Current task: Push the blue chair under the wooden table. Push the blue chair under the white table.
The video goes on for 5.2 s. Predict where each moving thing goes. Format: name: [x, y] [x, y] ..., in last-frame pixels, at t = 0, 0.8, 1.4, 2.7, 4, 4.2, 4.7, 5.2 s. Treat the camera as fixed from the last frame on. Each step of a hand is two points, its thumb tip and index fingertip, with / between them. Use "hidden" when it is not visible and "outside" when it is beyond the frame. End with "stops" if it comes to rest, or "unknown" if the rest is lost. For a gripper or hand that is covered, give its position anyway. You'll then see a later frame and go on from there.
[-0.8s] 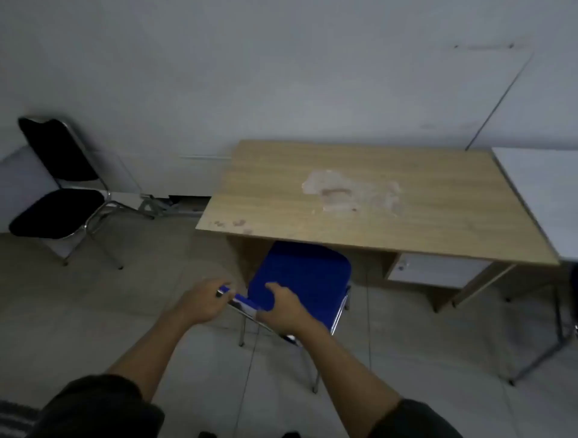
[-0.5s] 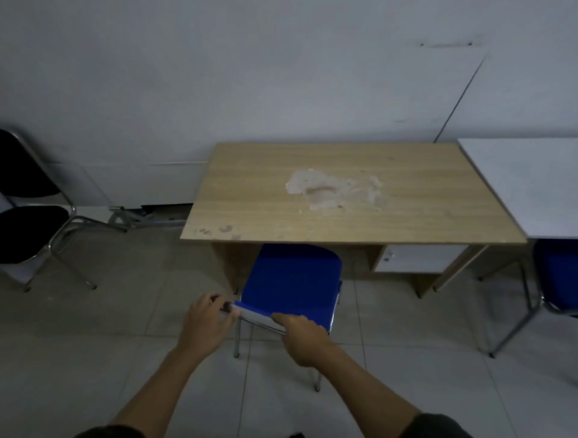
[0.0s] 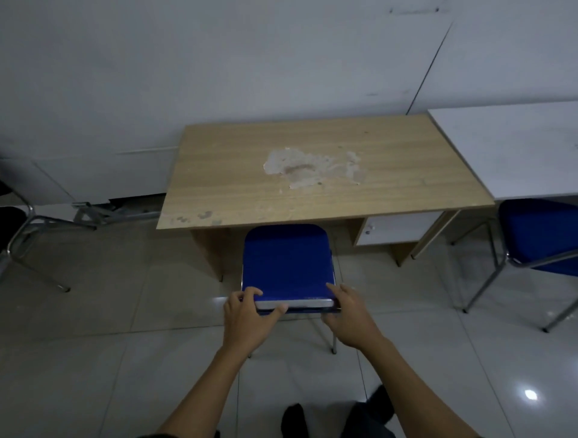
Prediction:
blue chair with chrome frame: [288, 269] [283, 246] [287, 240] hidden [410, 226] [410, 226] [410, 226] hidden
blue chair with chrome frame: [540, 237] [540, 237] [540, 237] outside outside outside outside outside
left hand: [285, 304]/[265, 296] [279, 241]/[264, 240] [290, 218]/[272, 211] outside outside outside outside outside
right hand: [321, 310]/[327, 285] [297, 238]/[316, 230] [304, 216]/[320, 202] outside outside outside outside outside

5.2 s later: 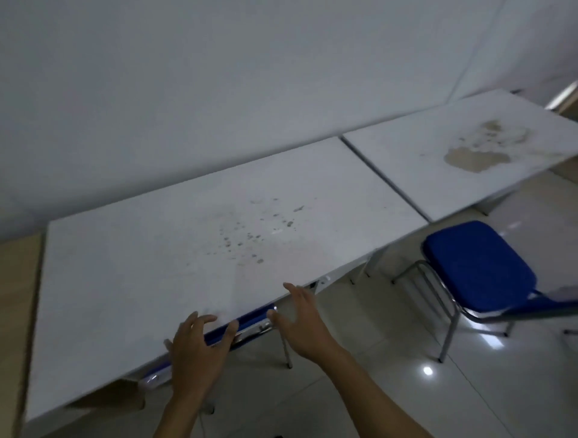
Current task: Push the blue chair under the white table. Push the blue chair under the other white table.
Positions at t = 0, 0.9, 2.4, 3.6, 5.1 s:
blue chair with chrome frame: [244, 329] hidden [282, 308] stops
blue chair with chrome frame: [479, 269] [479, 269] [483, 272] [475, 266] [440, 225]
left hand: [234, 322]/[219, 322] outside outside outside [543, 174]/[517, 186]
right hand: [269, 310]/[284, 282] outside outside outside [542, 168]/[540, 171]

